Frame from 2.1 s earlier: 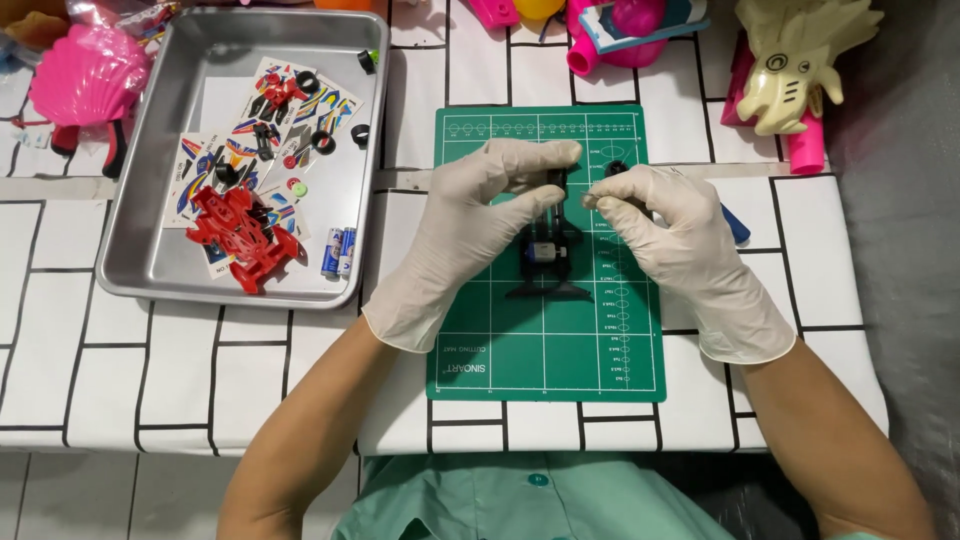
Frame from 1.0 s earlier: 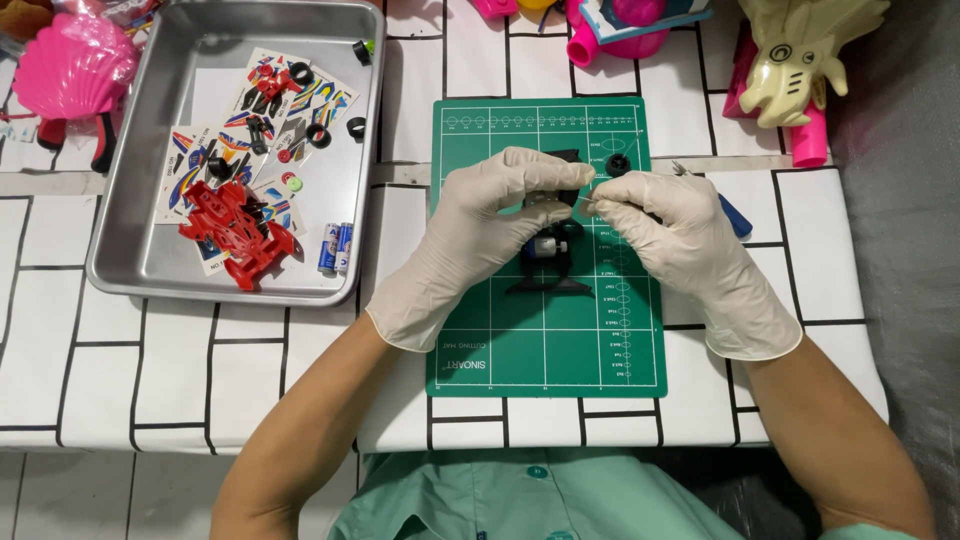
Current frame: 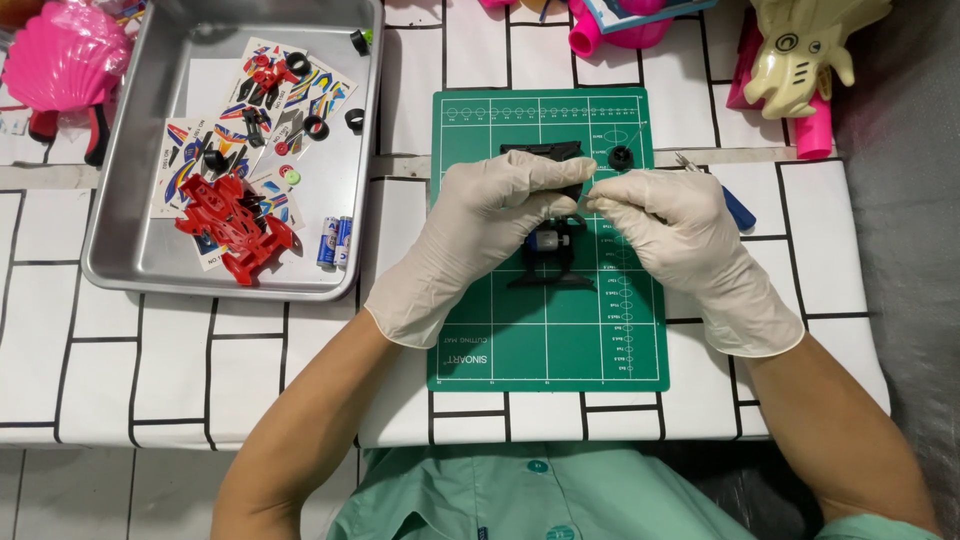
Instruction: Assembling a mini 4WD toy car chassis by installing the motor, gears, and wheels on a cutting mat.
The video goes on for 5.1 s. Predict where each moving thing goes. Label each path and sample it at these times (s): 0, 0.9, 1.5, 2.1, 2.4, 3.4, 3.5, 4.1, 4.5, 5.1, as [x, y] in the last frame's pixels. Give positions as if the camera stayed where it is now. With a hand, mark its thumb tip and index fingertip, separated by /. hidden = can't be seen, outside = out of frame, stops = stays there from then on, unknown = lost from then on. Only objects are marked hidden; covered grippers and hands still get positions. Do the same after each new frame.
left hand: [582, 206]/[591, 166] [573, 207]/[588, 168] [573, 212]/[585, 172] [573, 209]/[583, 171] [577, 216]/[587, 176] [580, 225]/[587, 183] [580, 227]/[588, 184] [577, 229]/[582, 189] [577, 229]/[578, 197] [573, 235]/[587, 196]

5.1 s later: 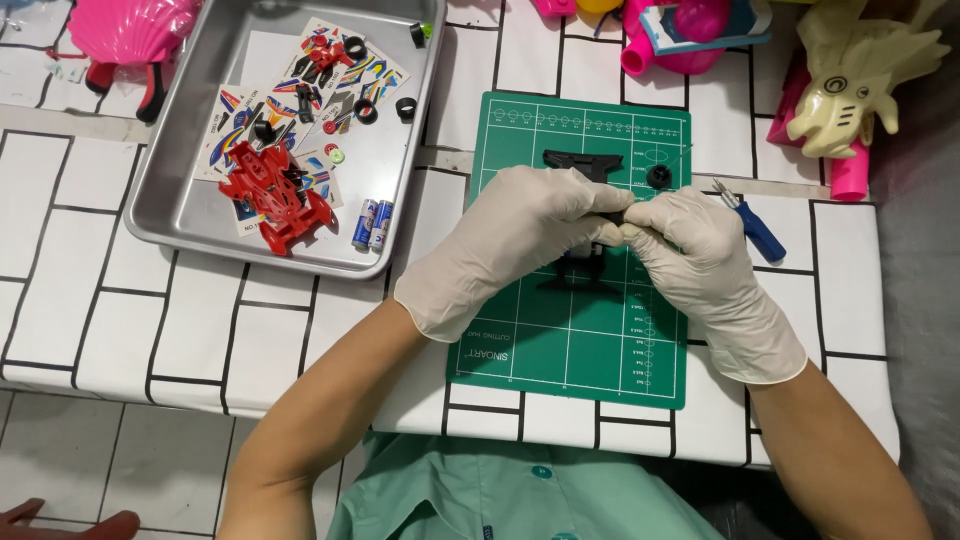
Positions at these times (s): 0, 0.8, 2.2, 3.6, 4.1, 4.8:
black rubber tire: [406, 110] [409, 104] [601, 197] [618, 218] [624, 215] [627, 215]
left hand: [614, 242]/[632, 206] [394, 107]/[406, 87] [603, 219]/[628, 167] [621, 251]/[628, 197] [628, 244]/[632, 194] [633, 238]/[639, 188]
right hand: [616, 215]/[618, 221] [623, 211]/[628, 207] [632, 212]/[627, 208] [630, 219]/[620, 216] [635, 211]/[634, 213] [634, 214]/[636, 211]

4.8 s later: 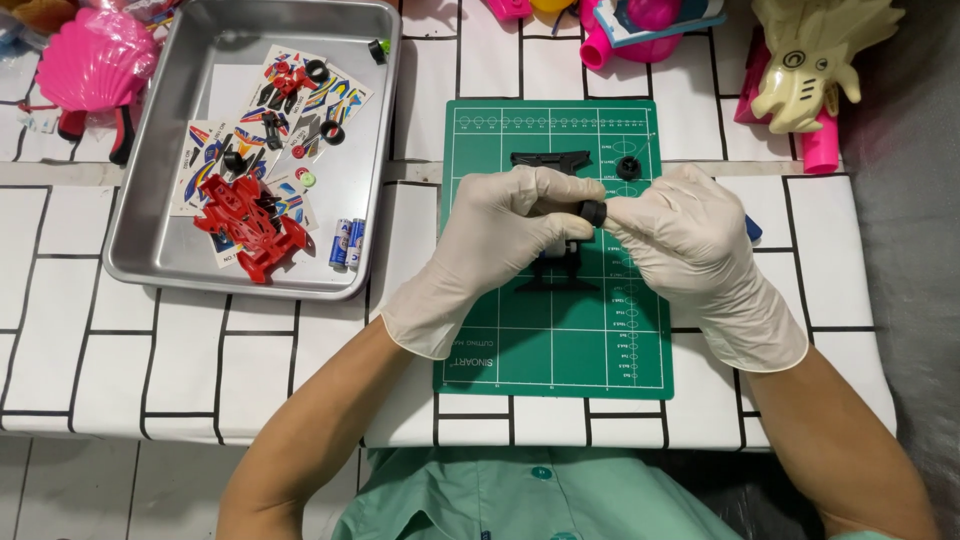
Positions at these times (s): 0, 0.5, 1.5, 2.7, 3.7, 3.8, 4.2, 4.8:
left hand: [599, 235]/[599, 185] [600, 234]/[598, 186] [601, 242]/[603, 195] [598, 240]/[599, 195] [597, 240]/[597, 197] [596, 238]/[595, 197] [593, 235]/[590, 200] [593, 239]/[589, 202]

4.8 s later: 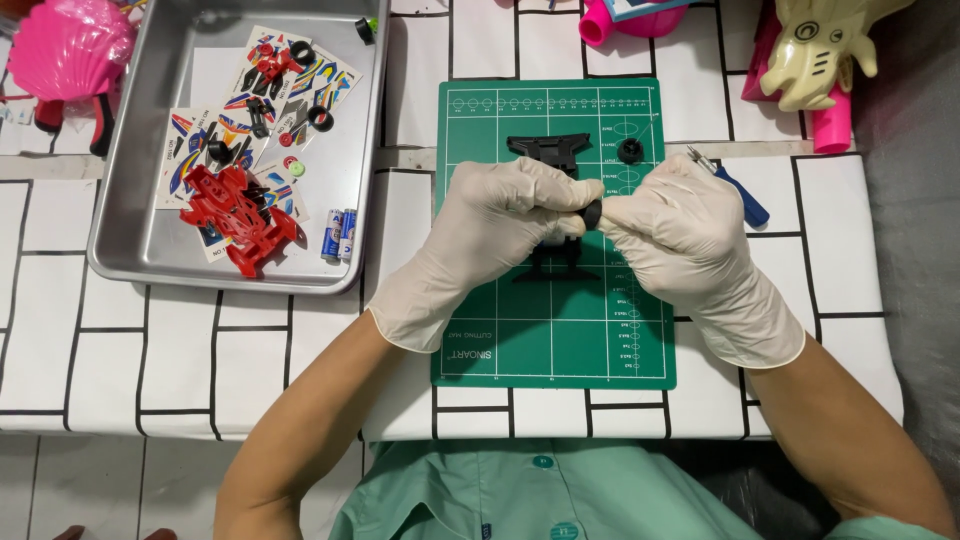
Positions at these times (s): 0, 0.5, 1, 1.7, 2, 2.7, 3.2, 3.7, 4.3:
thin metal axle: hidden hidden [612, 165] hidden hidden [672, 192] stops
black rubber tire: [591, 213] [587, 193] [579, 165] [646, 177] stops
left hand: [591, 228]/[587, 190] [595, 219]/[596, 173] [578, 182]/[584, 145] [554, 162]/[564, 142] [549, 161]/[562, 141] [464, 94]/[471, 77] [294, 163]/[294, 144] [308, 122]/[293, 87] [268, 132]/[265, 107]
right hand: [598, 205]/[599, 212] [597, 193]/[590, 196] [641, 157]/[649, 145] [653, 141]/[663, 145] [656, 142]/[661, 140] [702, 119]/[705, 89] [698, 112]/[703, 97] [691, 117]/[695, 102] [694, 117]/[694, 102]

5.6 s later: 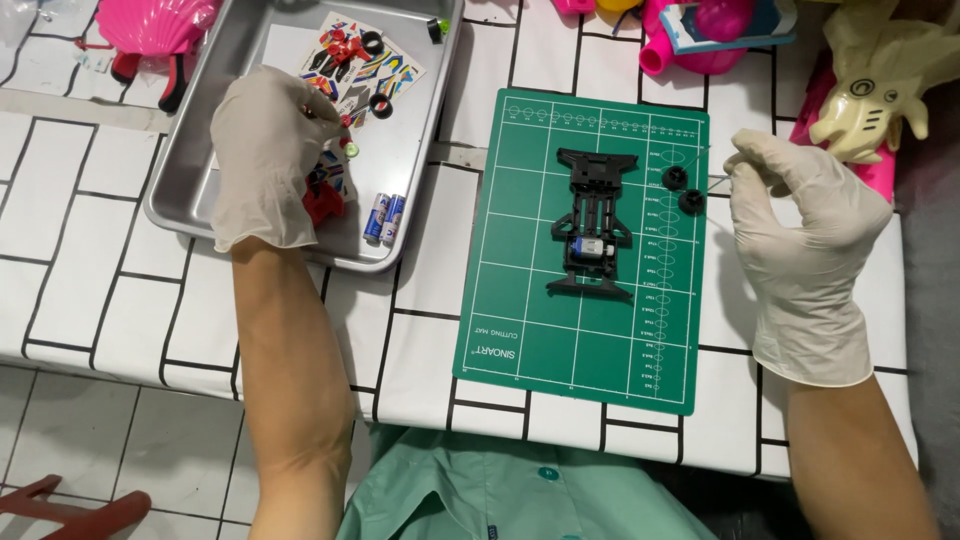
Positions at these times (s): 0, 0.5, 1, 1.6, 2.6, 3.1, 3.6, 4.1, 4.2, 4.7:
black toy car chassis with motor: [593, 224] [593, 224] [593, 224] [593, 224] [593, 224] [593, 224] [593, 224] [602, 221] [601, 220] [615, 201]
thin metal axle: [715, 219] [715, 219] [715, 219] hidden [646, 249] [633, 264] [633, 261] [627, 265] [625, 264] [633, 249]
black rubber tire: [691, 201] [691, 201] [691, 201] [692, 200] [680, 252] hidden hidden hidden hidden hidden
small lime green gear: [351, 148] [352, 150] [408, 143] [501, 133] hidden hidden hidden [625, 263] hidden hidden
left hand: [336, 131]/[337, 122] [337, 162]/[356, 147] [339, 153]/[351, 145] [498, 145]/[502, 123] [610, 251]/[620, 241] [589, 241]/[596, 253] [613, 271]/[627, 256] [612, 256]/[594, 167] [612, 257]/[589, 154] [625, 243]/[582, 129]
right hand: [745, 150]/[748, 136] [743, 152]/[746, 138] [797, 150]/[785, 120] [703, 207]/[703, 176] [676, 261]/[656, 248] [658, 274]/[641, 265] [656, 269]/[645, 267] [654, 260]/[637, 261] [653, 262]/[634, 262] [662, 250]/[644, 244]

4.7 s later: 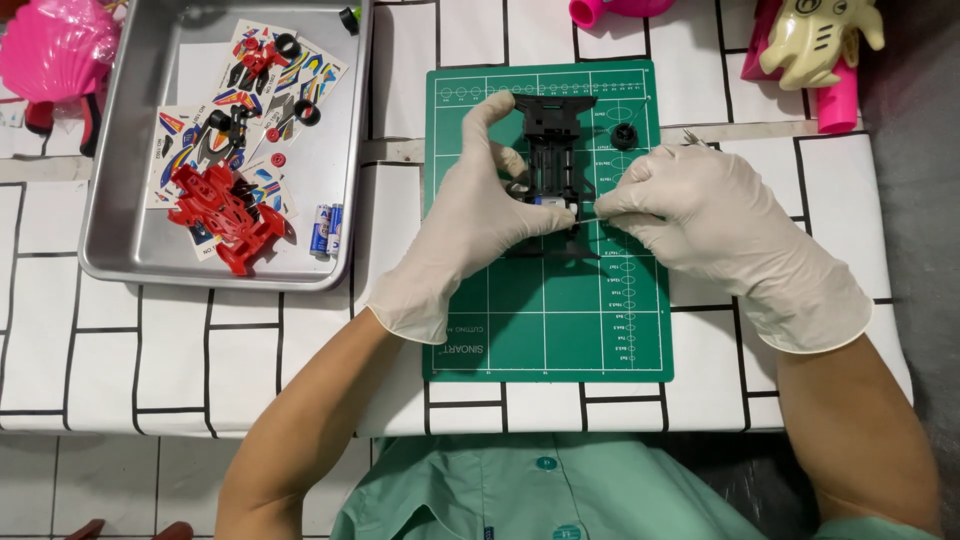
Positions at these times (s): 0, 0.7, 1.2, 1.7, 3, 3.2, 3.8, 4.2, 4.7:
black toy car chassis with motor: [552, 175] [561, 136] [543, 121] [542, 122] [546, 124] [545, 122] [515, 106] [522, 113] [525, 115]
thin metal axle: [586, 220] [592, 199] [578, 188] [575, 191] [578, 197] [578, 197] [585, 171] [577, 177] [580, 179]
left hand: [570, 219]/[509, 103] [575, 194]/[575, 136] [564, 185]/[561, 116] [562, 190]/[556, 115] [567, 196]/[551, 122] [567, 197]/[554, 126] [549, 170]/[531, 107] [551, 163]/[544, 105] [527, 147]/[540, 121]
right hand: [619, 217]/[599, 213] [612, 193]/[601, 188] [621, 181]/[586, 178] [603, 189]/[585, 182] [593, 198]/[582, 196] [586, 199]/[583, 194] [611, 187]/[606, 154] [595, 194]/[594, 156] [601, 191]/[603, 152]

